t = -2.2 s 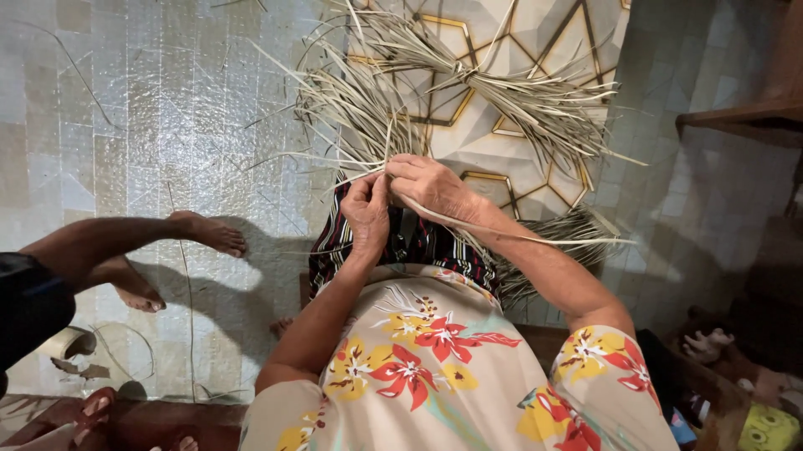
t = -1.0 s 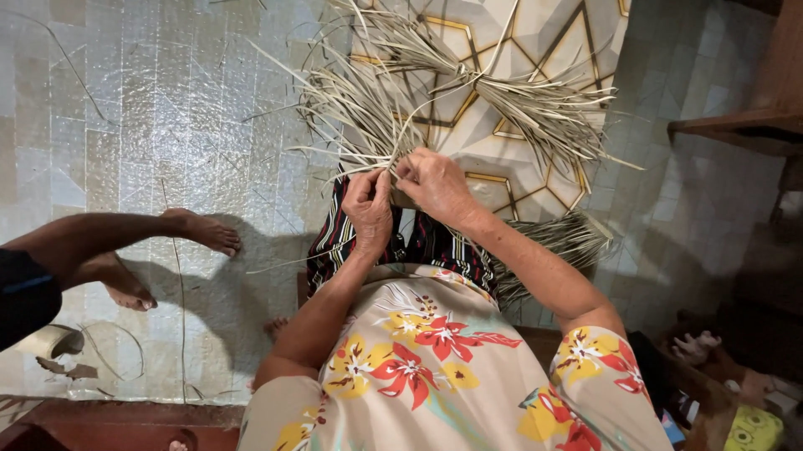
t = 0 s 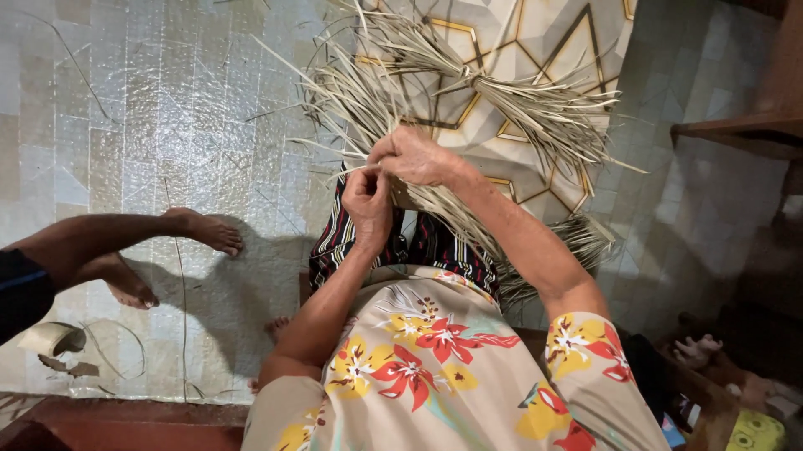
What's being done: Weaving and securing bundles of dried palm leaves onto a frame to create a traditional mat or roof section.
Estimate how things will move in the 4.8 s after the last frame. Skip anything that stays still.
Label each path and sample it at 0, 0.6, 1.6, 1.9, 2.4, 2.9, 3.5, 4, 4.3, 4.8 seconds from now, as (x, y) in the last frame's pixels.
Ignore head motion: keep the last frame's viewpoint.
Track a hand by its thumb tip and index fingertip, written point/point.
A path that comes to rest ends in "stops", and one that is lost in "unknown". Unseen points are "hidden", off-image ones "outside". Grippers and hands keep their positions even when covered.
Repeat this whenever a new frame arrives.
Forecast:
partly woven palm leaf piece with long loose strands: (401, 185) (408, 172) (425, 173) (422, 187) (420, 176) (418, 172) (415, 170) (419, 187) stops
left hand: (383, 171)/(381, 175) (385, 172)/(382, 174) (429, 185)/(425, 186) (427, 183)/(425, 185) (416, 175)/(420, 178) (414, 174)/(414, 179) stops
right hand: (385, 168)/(364, 175) (413, 164)/(416, 148) (426, 168)/(419, 170) (409, 177)/(407, 174) (418, 190)/(423, 186) (428, 185)/(430, 180) (419, 193)/(422, 187) (410, 173)/(400, 182) (385, 171)/(390, 167) (395, 167)/(393, 166)

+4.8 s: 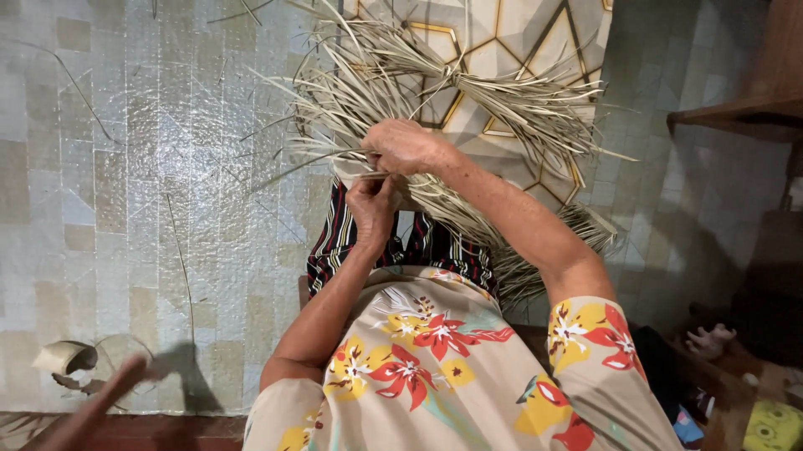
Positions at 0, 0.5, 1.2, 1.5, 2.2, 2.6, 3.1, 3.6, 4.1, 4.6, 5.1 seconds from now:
partly woven palm leaf piece with long loose strands: (409, 183) (399, 170) (399, 169) (399, 168) (408, 186) (406, 182) (411, 197) (398, 173) (398, 175) (402, 182) (407, 184)
left hand: (394, 174)/(395, 178) (385, 169)/(388, 179) (394, 168)/(392, 179) (394, 166)/(392, 176) (394, 171)/(391, 172) (396, 171)/(397, 180) (386, 173)/(389, 174) (386, 172)/(388, 172) (385, 166)/(383, 164) (391, 166)/(386, 164) (390, 168)/(390, 172)
right hand: (381, 167)/(380, 166) (406, 182)/(413, 176) (403, 181)/(416, 182) (406, 187)/(412, 189) (365, 174)/(360, 178) (379, 156)/(379, 157) (380, 185)/(381, 183) (409, 188)/(412, 183) (404, 181)/(409, 175) (399, 182)/(408, 185) (388, 163)/(386, 161)

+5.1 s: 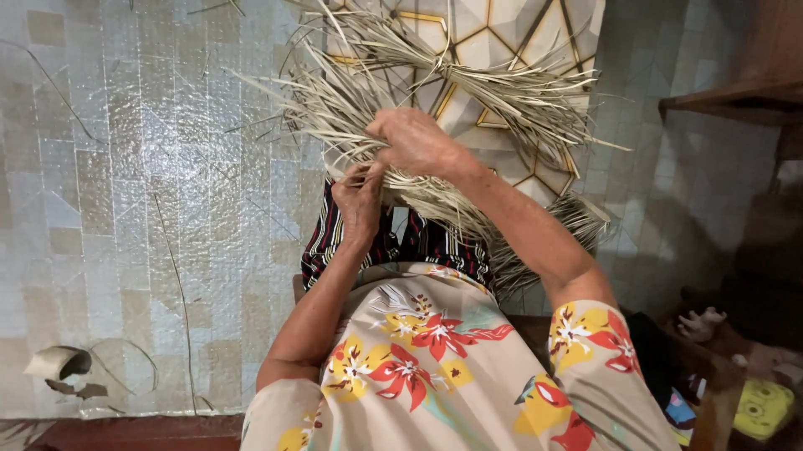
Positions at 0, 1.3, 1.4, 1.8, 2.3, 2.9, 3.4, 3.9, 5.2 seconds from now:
partly woven palm leaf piece with long loose strands: (401, 183) (394, 179) (396, 179) (412, 183) (400, 179) (397, 180) (397, 181) (393, 182) (442, 206)
left hand: (384, 167)/(385, 170) (392, 171)/(390, 172) (390, 170)/(385, 170) (390, 170)/(388, 168) (385, 164)/(382, 169) (244, 142)/(247, 161) (370, 191)/(373, 184) (378, 189)/(375, 192) (375, 166)/(364, 169)
right hand: (382, 161)/(380, 159) (401, 189)/(405, 190) (408, 192)/(407, 186) (598, 171)/(650, 155) (404, 213)/(404, 186) (400, 199)/(408, 194) (398, 204)/(406, 199) (398, 205)/(400, 204) (602, 187)/(617, 184)

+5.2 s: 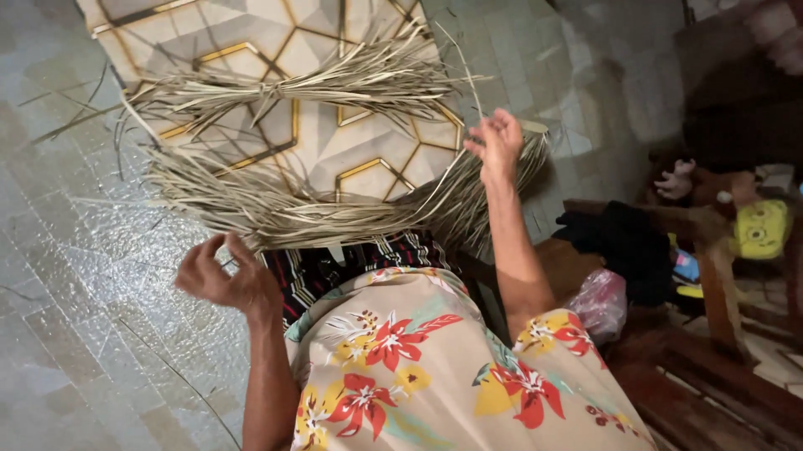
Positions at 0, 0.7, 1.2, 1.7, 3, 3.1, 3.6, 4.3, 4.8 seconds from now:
single dried palm leaf strip: hidden hidden (436, 106) hidden (329, 183) (332, 185) (340, 212) (335, 209) hidden
left hand: (229, 231)/(223, 239) (319, 128)/(277, 78) (321, 124)/(282, 81) (331, 125)/(304, 87) (190, 142)/(193, 141) (162, 141)/(165, 139) (335, 230)/(331, 229) (312, 220)/(309, 226) (88, 240)/(89, 255)
right hand: (485, 124)/(500, 113) (496, 134)/(495, 123) (464, 119)/(462, 119) (798, 167)/(775, 169) (481, 232)/(482, 229) (496, 235)/(497, 226) (357, 227)/(345, 212) (357, 210)/(355, 210) (502, 167)/(509, 185)

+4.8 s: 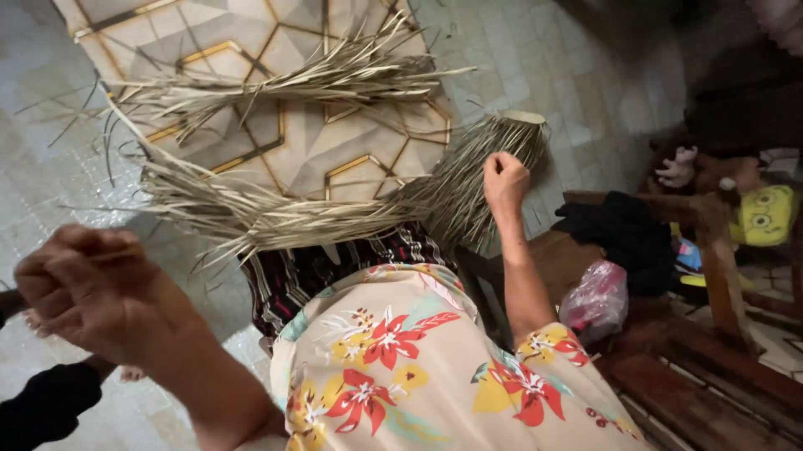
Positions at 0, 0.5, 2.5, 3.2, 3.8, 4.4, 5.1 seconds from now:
left hand: (65, 246)/(67, 261) (288, 132)/(288, 135) (287, 131)/(288, 131) (293, 124)/(287, 102) (293, 135)/(292, 136) stops
right hand: (496, 158)/(503, 177) (425, 134)/(430, 132) outside/(620, 431) (454, 68)/(454, 61) (476, 63)/(480, 69) (459, 62)/(463, 60) (461, 65)/(465, 57)

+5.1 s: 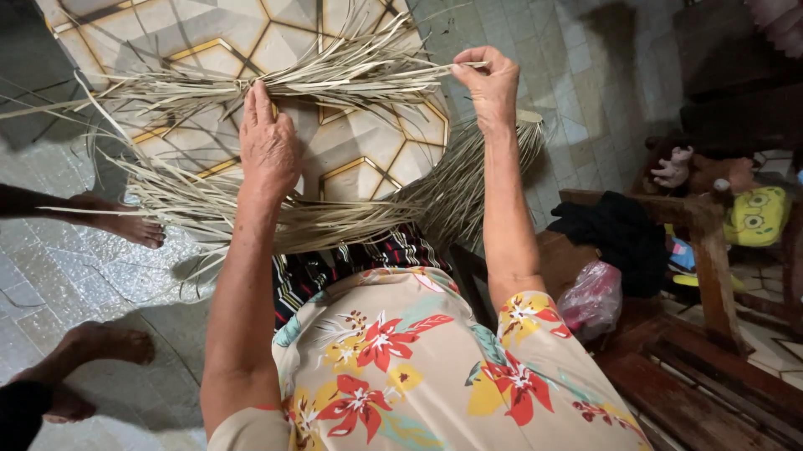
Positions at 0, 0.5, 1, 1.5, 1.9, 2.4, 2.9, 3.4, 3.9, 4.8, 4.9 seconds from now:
single dried palm leaf strip: (429, 70) (460, 59) (412, 130) (350, 220) (350, 230) (336, 216) (332, 242) (326, 276) (377, 252) (317, 270) (320, 267)
left hand: (283, 138)/(283, 143) (281, 137)/(283, 142) (170, 187)/(176, 195) (214, 292)/(208, 292) (242, 277)/(239, 281) (97, 343)/(121, 347) (48, 373)/(63, 373) (215, 277)/(213, 282) (128, 315)/(122, 316) (210, 274)/(213, 275) (198, 274)/(200, 278)
right hand: (453, 68)/(457, 60) (550, 51)/(572, 35) (617, 99)/(627, 67) (260, 274)/(250, 275) (253, 270)/(247, 272) (354, 178)/(355, 179) (410, 161)/(412, 171) (290, 232)/(291, 236) (466, 122)/(431, 102) (325, 211)/(317, 211) (372, 149)/(365, 152)

